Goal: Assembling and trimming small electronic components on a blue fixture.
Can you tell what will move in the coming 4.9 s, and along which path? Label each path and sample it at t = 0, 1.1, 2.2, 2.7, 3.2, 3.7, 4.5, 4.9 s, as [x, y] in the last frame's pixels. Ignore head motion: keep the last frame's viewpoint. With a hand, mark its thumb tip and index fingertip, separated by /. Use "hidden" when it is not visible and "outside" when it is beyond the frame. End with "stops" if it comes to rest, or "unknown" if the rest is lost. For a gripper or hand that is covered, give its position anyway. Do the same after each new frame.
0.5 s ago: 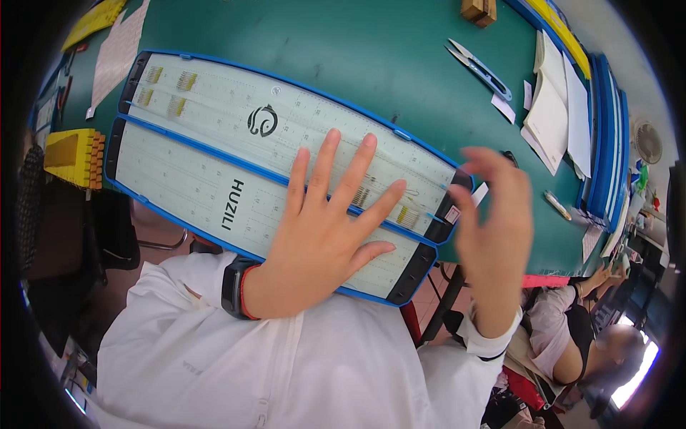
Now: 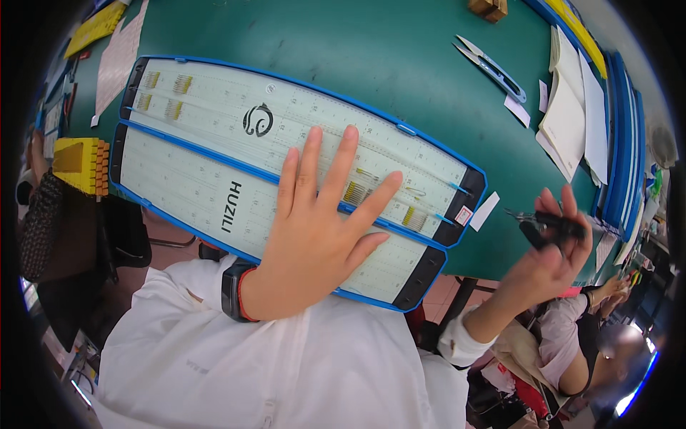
black-handled flush cutters: [544, 227] [485, 235] [483, 237] [521, 215] stops
right hand: [532, 225]/[571, 200] [549, 227]/[528, 227] [545, 230]/[524, 226] [499, 212]/[531, 194] [553, 297]/[560, 294] [560, 291]/[559, 291] outside [579, 96]/[571, 97]

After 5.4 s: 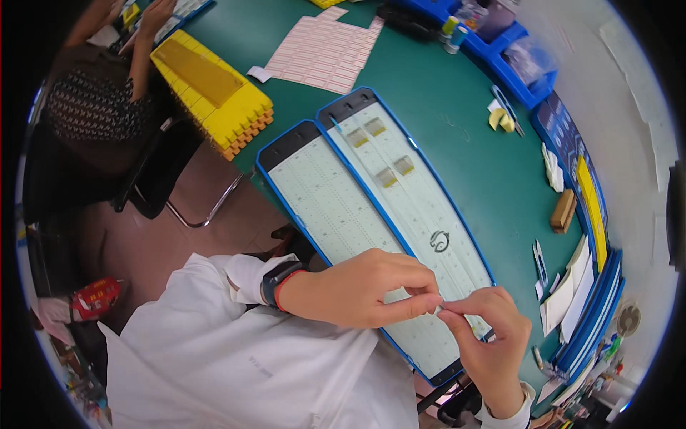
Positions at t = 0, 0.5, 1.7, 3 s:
blue HUZILI hinged case: [399, 238] [407, 243] [410, 252] [399, 269]
left hand: [424, 304]/[425, 305] [368, 158]/[352, 112] [375, 184]/[363, 126] [377, 177]/[372, 139]
right hand: [442, 318]/[449, 305] [450, 172]/[453, 169] [391, 146]/[394, 144] [523, 313]/[531, 304]

